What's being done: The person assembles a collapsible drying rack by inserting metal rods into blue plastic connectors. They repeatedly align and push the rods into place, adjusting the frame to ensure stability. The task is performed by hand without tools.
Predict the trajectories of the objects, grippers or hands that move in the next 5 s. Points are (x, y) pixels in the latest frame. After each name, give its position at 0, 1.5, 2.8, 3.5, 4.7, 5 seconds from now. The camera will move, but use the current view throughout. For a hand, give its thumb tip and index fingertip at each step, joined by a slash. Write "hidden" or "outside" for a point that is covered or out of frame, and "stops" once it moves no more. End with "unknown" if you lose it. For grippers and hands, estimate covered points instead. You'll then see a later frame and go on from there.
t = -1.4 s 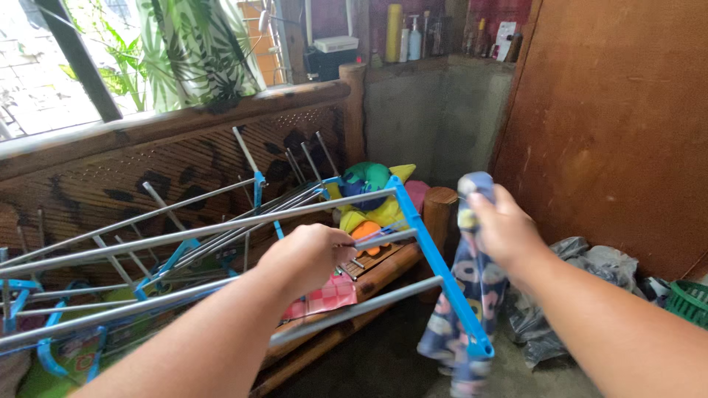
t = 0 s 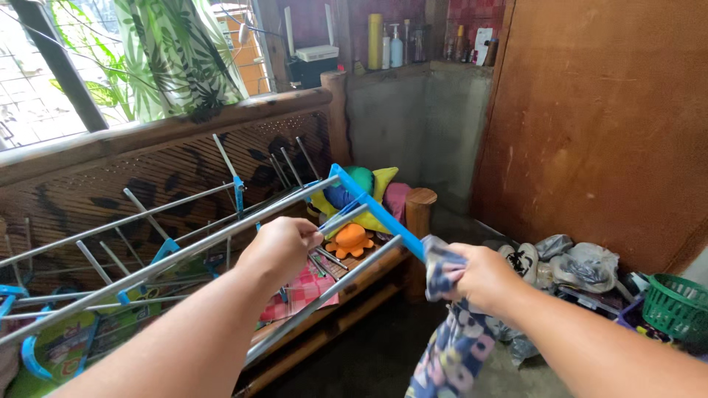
drying rack panel with three metal bars and blue ends: (249, 276) (250, 274) (325, 297) (297, 299) (407, 285) (416, 284)
navy patterned cloth: (451, 326) (468, 285) (446, 316) (522, 259) (502, 298) (531, 317)
left hand: (320, 238)/(317, 240) (318, 232)/(313, 231) (344, 263)/(360, 248) (317, 242)/(310, 243) (297, 246)/(325, 201) (255, 238)/(248, 241)
right hand: (445, 296)/(437, 264) (433, 238)/(456, 224) (444, 222)/(444, 226) (513, 177)/(513, 209) (454, 252)/(438, 242) (465, 250)/(455, 248)

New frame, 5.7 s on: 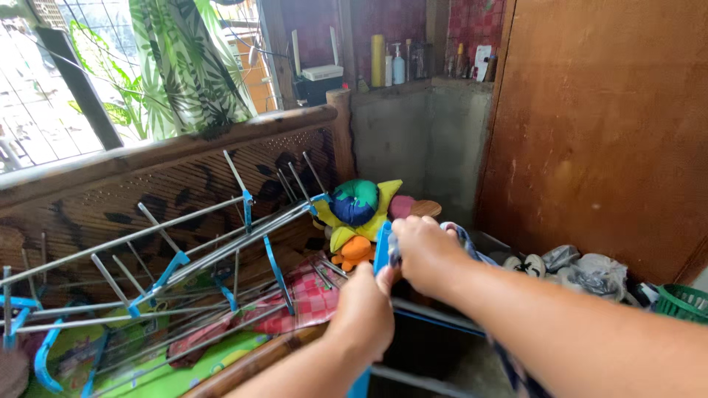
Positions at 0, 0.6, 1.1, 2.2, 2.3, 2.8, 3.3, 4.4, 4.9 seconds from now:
drying rack panel with three metal bars and blue ends: (426, 315) (407, 316) (400, 238) (357, 321) (360, 326) (380, 338) (419, 308) (412, 311) (380, 326)
navy patterned cloth: (476, 260) (485, 335) (433, 261) (413, 311) (418, 312) (446, 318) (461, 308) (517, 276) (483, 329)
left hand: (391, 267)/(382, 286) (390, 241)/(392, 263) (401, 263)/(386, 248) (385, 237)/(387, 244) (380, 238)/(380, 242) (322, 267)/(327, 258) (385, 328)/(364, 323) (387, 281)/(375, 280) (374, 298)/(364, 286)
right hand: (404, 251)/(399, 241) (374, 217)/(390, 197) (425, 198)/(422, 217) (401, 231)/(401, 241) (408, 232)/(411, 241) (441, 238)/(443, 248) (487, 223)/(489, 226) (489, 214)/(482, 217) (452, 251)/(459, 258)

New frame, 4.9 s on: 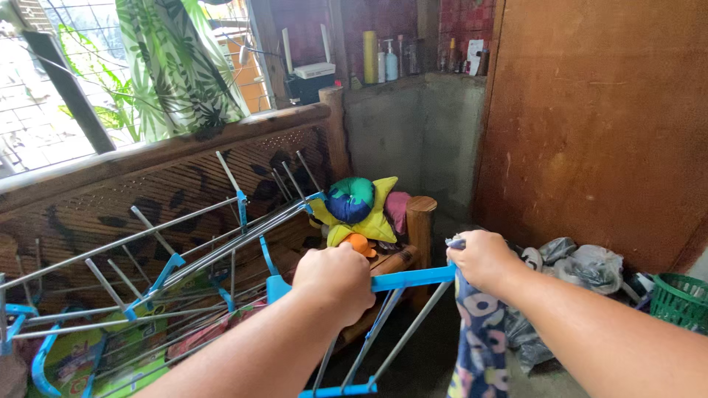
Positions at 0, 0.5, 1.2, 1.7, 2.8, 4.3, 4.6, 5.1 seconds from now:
drying rack panel with three metal bars and blue ends: (376, 326) (362, 339) (416, 315) (411, 322) (302, 346) (120, 339) (237, 265) (382, 227)
navy patterned cloth: (479, 326) (475, 309) (485, 310) (425, 327) (356, 320) outside outside hidden
left hand: (368, 299)/(359, 287) (381, 313)/(372, 298) (331, 291)/(326, 275) (389, 281)/(377, 271) (263, 331)/(255, 326) (35, 322)/(42, 324) (161, 247)/(160, 272) (234, 246)/(232, 274)
right hand: (446, 249)/(453, 255) (448, 213)/(445, 239) (501, 217)/(498, 241) (380, 243)/(382, 245) (333, 272)/(331, 270) (236, 303)/(246, 301) (326, 279)/(334, 280) (432, 240)/(414, 260)

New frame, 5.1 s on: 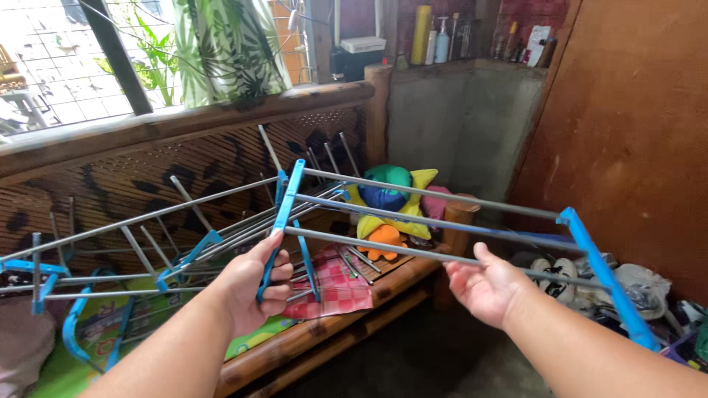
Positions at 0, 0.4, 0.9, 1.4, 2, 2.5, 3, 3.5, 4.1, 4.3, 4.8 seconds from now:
drying rack panel with three metal bars and blue ends: (431, 224) (463, 215) (456, 236) (429, 268) (489, 256) (526, 290) (530, 311) (517, 297) (499, 265) (462, 263) (346, 296)
short metal rod: hidden hidden hidden hidden hidden hidden hidden hidden (330, 221) (303, 218) (306, 238)
short metal rod: hidden hidden hidden hidden hidden hidden hidden (372, 233) (323, 205) (294, 192) (297, 191)
left hand: (279, 231)/(277, 261) (286, 252)/(285, 283) (289, 252)/(303, 272) (316, 255)/(314, 267) (358, 239)/(361, 252) (354, 299)/(355, 302) (366, 295)/(363, 299) (381, 241)/(378, 254) (350, 211)/(362, 225) (328, 205)/(336, 220) (332, 227)/(335, 236)
right hand: (476, 242)/(453, 261) (498, 236)/(490, 245) (506, 257)/(499, 265) (452, 252)/(448, 262) (424, 255)/(419, 253) (464, 278)/(462, 275) (471, 294)/(470, 292) (462, 285)/(458, 280) (448, 266)/(437, 256) (418, 238)/(413, 224) (297, 197)/(312, 215)

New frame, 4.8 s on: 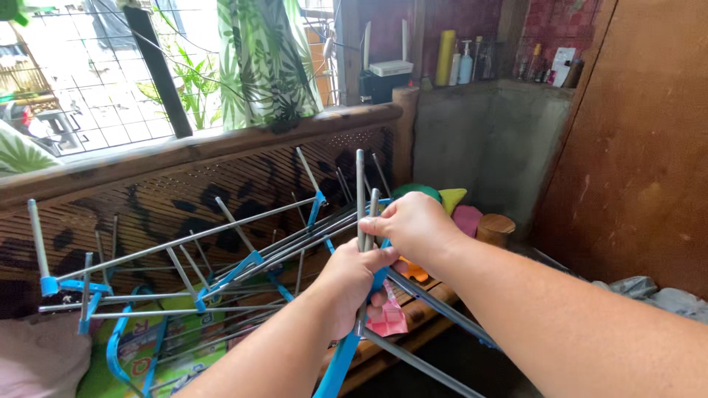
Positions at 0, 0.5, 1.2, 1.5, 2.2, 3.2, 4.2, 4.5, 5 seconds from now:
drying rack panel with three metal bars and blue ends: (409, 315) (395, 321) (371, 312) (365, 320) (344, 295) (347, 297) (347, 302) (346, 305) (357, 304)
short metal rod: (368, 260) (409, 234) (451, 232) (446, 227) (453, 213) (439, 215) (441, 223) (441, 227) (469, 230)
short metal rod: (361, 216) (361, 221) (344, 215) (347, 220) (353, 192) (355, 198) (360, 203) (364, 204) (371, 204)
left hand: (394, 249)/(395, 258) (373, 236)/(380, 257) (353, 229)/(355, 246) (351, 225)/(365, 243) (355, 199)/(363, 216) (359, 206)/(364, 224) (363, 214)/(370, 225) (365, 217)/(373, 224) (373, 214)/(379, 226)
right hand: (360, 221)/(372, 238) (418, 203)/(415, 213) (418, 229)/(417, 220) (411, 227)/(409, 215) (422, 212)/(423, 202) (411, 212)/(420, 196) (411, 223)/(428, 217) (414, 226)/(427, 227) (414, 215)/(420, 213)

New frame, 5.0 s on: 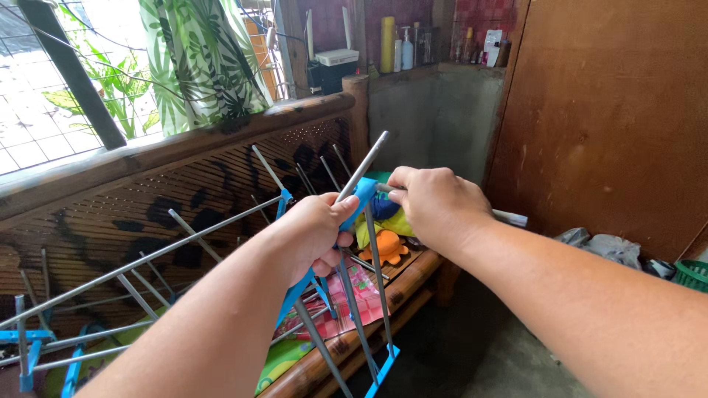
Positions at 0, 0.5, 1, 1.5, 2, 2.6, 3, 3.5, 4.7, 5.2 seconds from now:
drying rack panel with three metal bars and blue ends: (348, 293) (338, 289) (341, 291) (338, 287) (347, 295) (343, 294) (344, 290) (341, 287) (362, 289) (384, 269)
short metal rod: (448, 203) (426, 200) (426, 204) (430, 202) (428, 206) (425, 203) (424, 204) (424, 212) (435, 221) (459, 206)
short metal rod: (350, 190) (352, 187) (358, 190) (354, 188) (359, 193) (345, 193) (350, 189) (353, 193) (432, 210) (462, 196)
left hand: (354, 200)/(360, 211) (358, 202)/(362, 213) (359, 205)/(365, 211) (359, 202)/(364, 213) (360, 207)/(365, 212) (355, 206)/(358, 223) (352, 206)/(359, 211) (356, 212)/(361, 220) (360, 270)/(359, 237) (339, 276)/(336, 267)
right hand: (394, 196)/(398, 193) (394, 195)/(392, 199) (390, 198)/(392, 203) (387, 201)/(396, 196) (391, 197)/(397, 214) (394, 211)/(400, 188) (387, 205)/(387, 209) (396, 206)/(395, 186) (421, 226)/(438, 240) (451, 211)/(456, 213)

